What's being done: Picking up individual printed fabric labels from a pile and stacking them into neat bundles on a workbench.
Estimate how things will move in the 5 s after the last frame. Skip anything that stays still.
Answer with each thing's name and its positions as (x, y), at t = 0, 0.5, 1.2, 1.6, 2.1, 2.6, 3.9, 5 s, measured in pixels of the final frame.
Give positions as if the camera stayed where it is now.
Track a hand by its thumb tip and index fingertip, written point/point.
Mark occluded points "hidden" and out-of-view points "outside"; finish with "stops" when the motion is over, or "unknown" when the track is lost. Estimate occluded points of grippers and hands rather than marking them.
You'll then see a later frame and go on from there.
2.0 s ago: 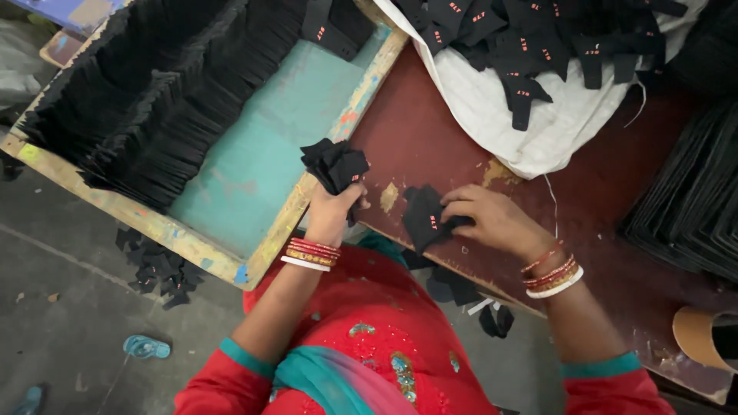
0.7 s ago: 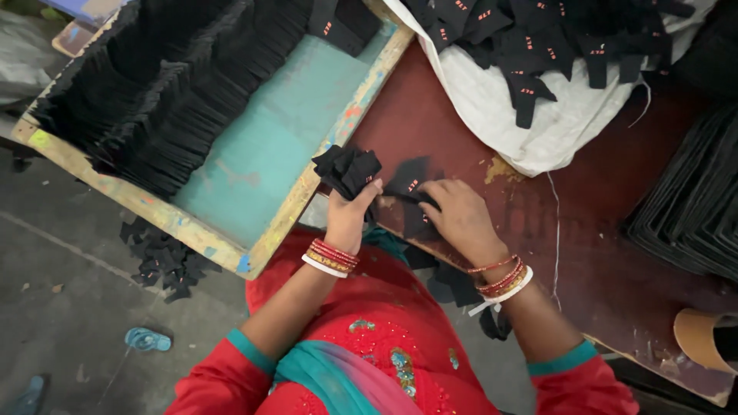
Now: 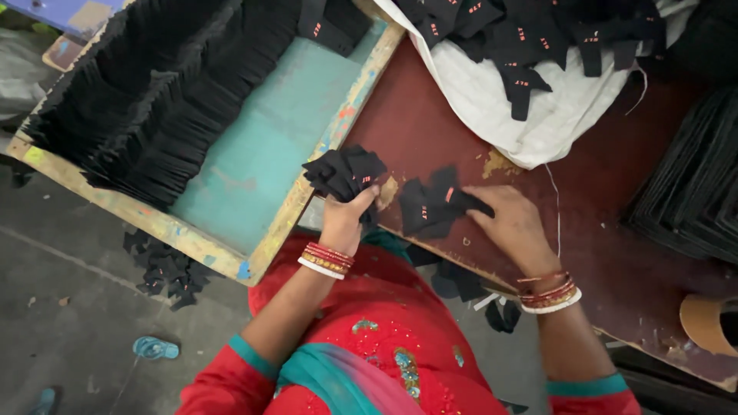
bundle of black fabric labels: (345, 173) (347, 183) (377, 194) (354, 183) (408, 189) (424, 191) (425, 199) (429, 199)
black printed fabric label: (452, 195) (431, 214) hidden hidden hidden hidden hidden hidden
black printed fabric label: (421, 214) hidden hidden (455, 201) hidden hidden hidden hidden
left hand: (376, 189)/(373, 183) (372, 192)/(366, 176) (412, 211)/(406, 194) (393, 201)/(389, 191) (419, 230)/(418, 199) (434, 233)/(429, 198) (443, 231)/(417, 171) (431, 225)/(411, 173)
right hand: (471, 212)/(467, 186) (444, 219)/(437, 204) (443, 208)/(431, 198) (458, 222)/(466, 195) (452, 211)/(440, 196) (451, 205)/(421, 194) (425, 219)/(423, 178) (443, 212)/(449, 179)

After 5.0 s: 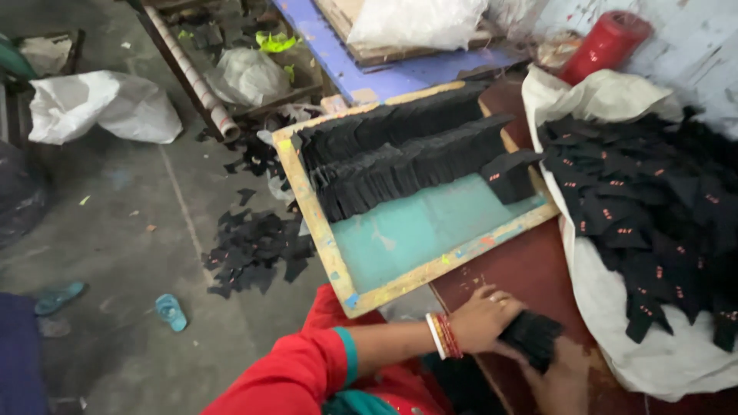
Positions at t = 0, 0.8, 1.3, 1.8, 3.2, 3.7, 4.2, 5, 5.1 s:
bundle of black fabric labels: (532, 338) (483, 190) (499, 172) (509, 181) (502, 186) stops
bundle of black fabric labels: hidden hidden hidden hidden hidden hidden hidden (487, 319) (474, 299)
left hand: (521, 362)/(522, 307) (455, 233)/(445, 190) (500, 188)/(488, 149) (507, 180)/(500, 153) (517, 354)/(516, 332) (508, 324)/(509, 314) (482, 313)/(482, 308) (491, 327)/(493, 322) (493, 314)/(496, 308)
right hand: (525, 361)/(546, 335) (472, 208)/(498, 194) (487, 201)/(507, 185) (512, 226)/(543, 201) unknown

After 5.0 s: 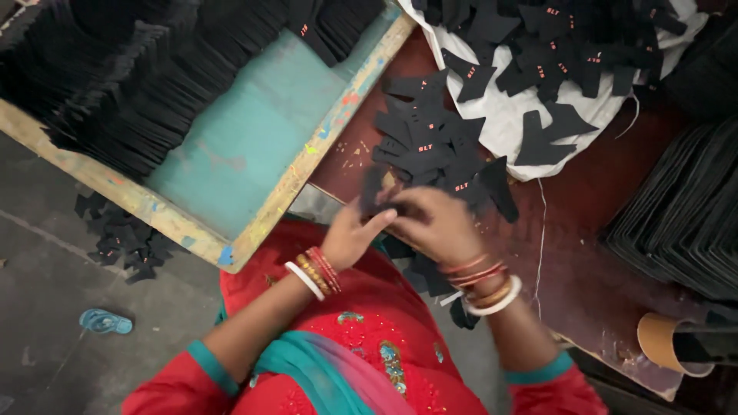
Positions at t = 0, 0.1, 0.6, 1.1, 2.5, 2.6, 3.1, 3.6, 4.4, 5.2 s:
bundle of black fabric labels: (376, 198) (355, 186) (377, 204) (360, 166) (376, 176) (375, 175) (365, 183) (376, 178) (340, 157) (321, 146)
left hand: (382, 204)/(384, 196) (378, 192)/(381, 182) (382, 227)/(366, 195) (381, 181)/(383, 178) (389, 188)/(397, 195) (386, 193)/(397, 193) (376, 187)/(390, 195) (391, 192)/(394, 196) (364, 175)/(365, 191) (347, 167)/(344, 174)
right hand: (401, 217)/(405, 196) (388, 209)/(390, 192) (384, 213)/(387, 203) (384, 195)/(394, 177) (465, 180)/(486, 143) (471, 180)/(487, 153) (479, 181)/(484, 159) (471, 196)/(496, 159) (462, 169)/(482, 162) (406, 181)/(397, 149)

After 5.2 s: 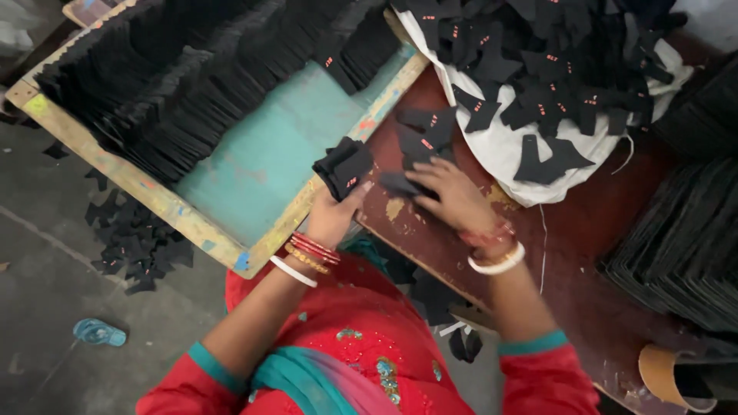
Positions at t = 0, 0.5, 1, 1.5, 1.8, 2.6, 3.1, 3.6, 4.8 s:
bundle of black fabric labels: (344, 167) (390, 195) (372, 187) (325, 170) (396, 193) (374, 186) (379, 192) (384, 195) (359, 164)
black printed fabric label: (432, 121) (432, 121) (432, 121) (454, 149) hidden hidden hidden hidden hidden
black printed fabric label: hidden hidden hidden hidden hidden (440, 230) (437, 231) (408, 206) hidden
black printed fabric label: hidden hidden hidden hidden hidden (441, 169) (441, 169) (441, 169) (429, 184)
left hand: (367, 188)/(364, 194) (399, 226)/(391, 215) (396, 209)/(390, 211) (358, 194)/(347, 205) (401, 227)/(393, 214) (393, 216)/(384, 210) (398, 225)/(394, 201) (400, 240)/(401, 225) (385, 208)/(379, 194)
right hand: (421, 204)/(414, 174) (419, 209)/(411, 198) (400, 209)/(409, 182) (443, 172)/(441, 153) (428, 211)/(425, 189) (448, 242)/(460, 192) (447, 246)/(447, 216) (430, 210)/(435, 183) (441, 188)/(452, 177)

